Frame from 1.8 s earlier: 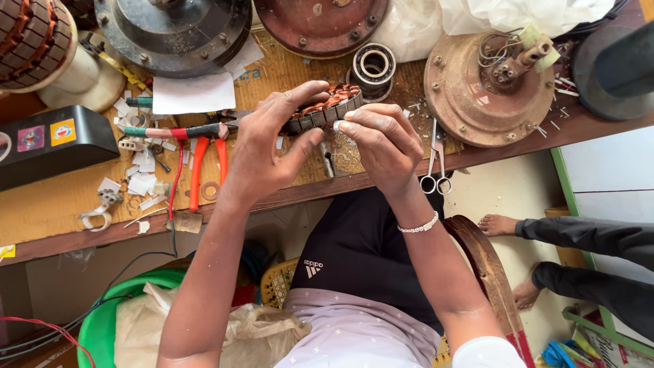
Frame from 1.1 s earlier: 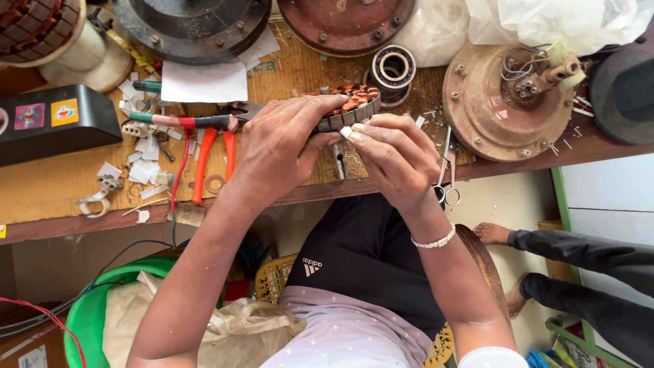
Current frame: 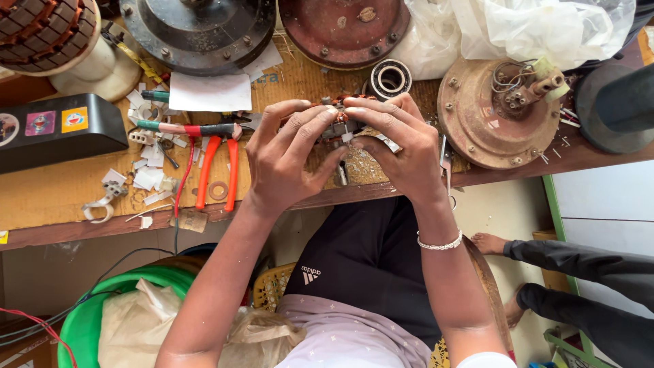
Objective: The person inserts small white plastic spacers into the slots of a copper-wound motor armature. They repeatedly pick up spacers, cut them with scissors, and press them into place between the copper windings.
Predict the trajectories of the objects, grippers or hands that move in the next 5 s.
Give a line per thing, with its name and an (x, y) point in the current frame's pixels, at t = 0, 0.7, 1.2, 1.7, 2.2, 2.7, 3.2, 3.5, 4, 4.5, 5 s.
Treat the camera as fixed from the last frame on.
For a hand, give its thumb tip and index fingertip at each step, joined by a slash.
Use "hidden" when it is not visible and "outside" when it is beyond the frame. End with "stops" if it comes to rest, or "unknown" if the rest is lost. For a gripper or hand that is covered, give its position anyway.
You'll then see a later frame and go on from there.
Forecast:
copper-wound motor armature with shaft: (337, 123) (330, 122) (346, 112) (329, 117) stops
steel scissors: (446, 164) (446, 164) (446, 164) (446, 164) (446, 164) (446, 164) (446, 164) (438, 168) (391, 271) (387, 269) (449, 253)
small white plastic spacer: hidden hidden hidden hidden (406, 119) (382, 237) (374, 243) (383, 231) (383, 233) (383, 235) (388, 245)
left hand: (344, 143)/(333, 110) (344, 131)/(332, 109) (363, 122)/(358, 95) (313, 181)/(309, 163) (368, 218)/(368, 204) (382, 248)/(383, 235) (371, 243)/(369, 239) (373, 235)/(378, 227) (379, 232)/(382, 228) (378, 232)/(381, 229) (379, 245)/(384, 240)
right hand: (348, 143)/(351, 107) (355, 129)/(356, 94) (435, 148)/(435, 137) (384, 138)/(389, 131) (413, 123)/(415, 119) (386, 239)/(393, 239) (443, 200)/(457, 187) (438, 213)/(461, 180) (383, 329)/(371, 290) (382, 320)/(368, 296) (442, 298)/(436, 268)

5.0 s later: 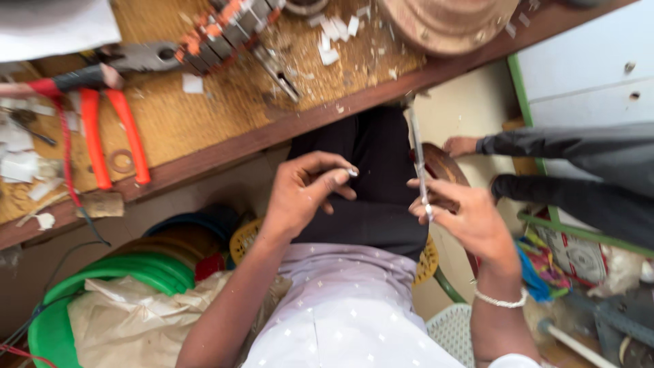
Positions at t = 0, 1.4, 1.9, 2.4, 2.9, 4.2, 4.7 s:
copper-wound motor armature with shaft: (229, 29) (229, 29) (229, 29) (248, 19) (253, 40) (247, 37) (258, 38)
steel scissors: (420, 164) (407, 60) stops
small white plastic spacer: (353, 172) (354, 189) (351, 170) (369, 120) (290, 46) (258, 57) (260, 54)
left hand: (342, 174)/(348, 168) (352, 200)/(350, 182) (334, 185)/(343, 170) (262, 46)/outside (264, 68)/outside (254, 69)/outside (263, 67)/outside
right hand: (422, 213)/(412, 184) (364, 183)/(365, 164) (355, 165)/(362, 157) (371, 114)/(378, 107) (300, 44)/(309, 36) (285, 64)/(273, 53) (278, 64)/(275, 52)

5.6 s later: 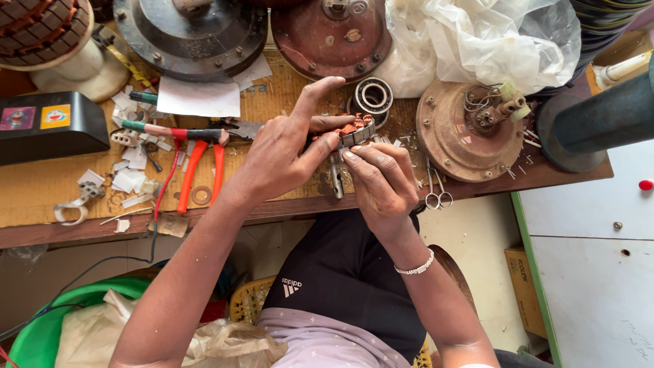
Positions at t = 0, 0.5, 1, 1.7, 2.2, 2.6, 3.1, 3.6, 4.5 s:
left hand: (335, 137)/(337, 73) (338, 129)/(339, 124) (340, 156)/(326, 116) (336, 158)/(320, 129) (338, 153)/(320, 131) (336, 156)/(321, 133) (324, 155)/(335, 126) (324, 142)/(348, 110) (318, 200)/(317, 172)
right hand: (348, 160)/(348, 153) (351, 162)/(346, 151) (344, 157)/(354, 118) (338, 158)/(346, 118) (340, 152)/(347, 120) (340, 153)/(347, 122) (341, 160)/(351, 116) (395, 167)/(395, 159) (390, 166)/(396, 157)

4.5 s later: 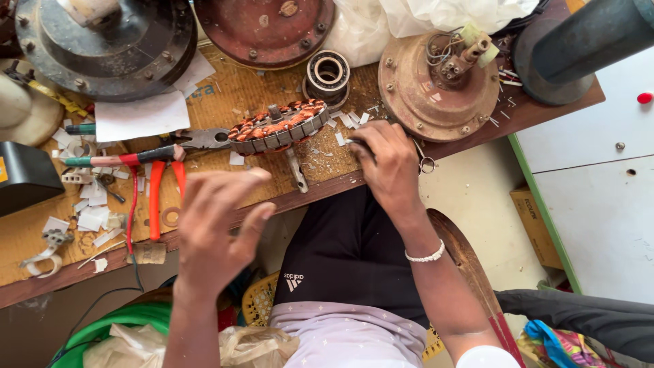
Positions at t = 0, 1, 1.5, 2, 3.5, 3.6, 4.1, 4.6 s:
steel scissors: (417, 149) (417, 149) (389, 172) (359, 257) (397, 162) (399, 152) (374, 143) (374, 143)
small white plastic spacer: (348, 141) (350, 245) (347, 226) (348, 219) (365, 231) (356, 227) (348, 221) (344, 223)
left hand: (273, 202)/(260, 176) (339, 251)/(344, 251) (342, 224)/(339, 223) (344, 217)/(343, 218) (361, 234)/(364, 230) (352, 231)/(355, 221) (348, 228)/(350, 215) (341, 222)/(344, 216)
right hand: (353, 144)/(355, 134) (392, 184)/(415, 167) (403, 210)/(407, 181) (358, 315)/(344, 277) (402, 199)/(420, 175) (404, 184)/(424, 170) (375, 212)/(367, 198) (352, 231)/(350, 212)

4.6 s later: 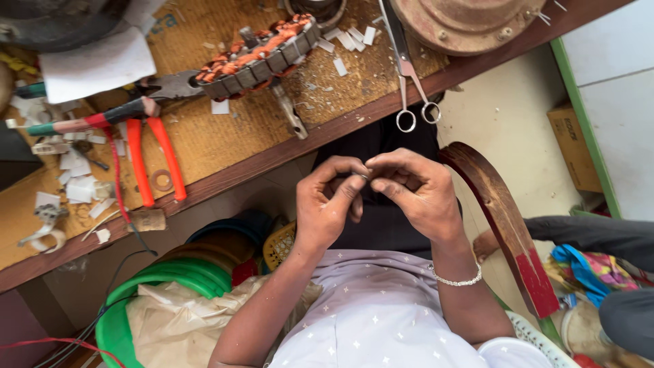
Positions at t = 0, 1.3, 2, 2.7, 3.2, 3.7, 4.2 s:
copper-wound motor armature with shaft: (259, 59) (268, 70) (253, 70) (255, 75) (251, 81) (245, 86) (251, 86)
small white plastic spacer: (368, 175) (360, 128) (293, 87) (279, 98) (283, 99) (271, 103) (274, 104)
left hand: (364, 174)/(368, 167) (285, 99)/(264, 63) (274, 103)/(254, 65) (275, 102)/(262, 55) (275, 107)/(258, 55) (277, 122)/(242, 45) (279, 109)/(236, 76)
right hand: (377, 184)/(374, 163) (369, 125)/(373, 114) (302, 87)/(301, 83) (289, 107)/(285, 94) (293, 106)/(287, 100) (279, 111)/(289, 57) (279, 112)/(266, 60)

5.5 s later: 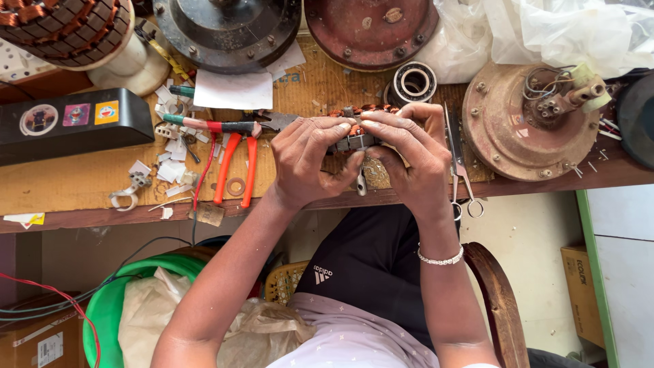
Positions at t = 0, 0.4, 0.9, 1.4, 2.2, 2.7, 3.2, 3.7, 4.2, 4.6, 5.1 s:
steel scissors: (458, 168) (458, 168) (458, 168) (458, 168) (458, 168) (458, 168) (461, 162) (448, 214) (437, 227) (432, 227) (438, 226)
small white plastic spacer: hidden hidden hidden (408, 189) (370, 251) (353, 243) (371, 239) (373, 238) (394, 235) (412, 206) (416, 205)
left hand: (363, 147)/(345, 128) (364, 144)/(346, 119) (288, 228)/(252, 178) (341, 255)/(343, 209) (373, 258)/(377, 249) (352, 238)/(349, 241) (365, 241)/(370, 236) (366, 233)/(367, 234) (391, 235)/(394, 228) (403, 206)/(407, 200) (412, 204)/(414, 200)
right hand: (361, 149)/(366, 120) (406, 143)/(417, 116) (416, 157)/(416, 141) (407, 196)/(411, 177) (375, 251)/(380, 248) (470, 222)/(471, 218) (457, 200)/(478, 165) (412, 243)/(410, 222) (400, 259)/(400, 233) (402, 259)/(404, 236) (406, 259)/(406, 236)

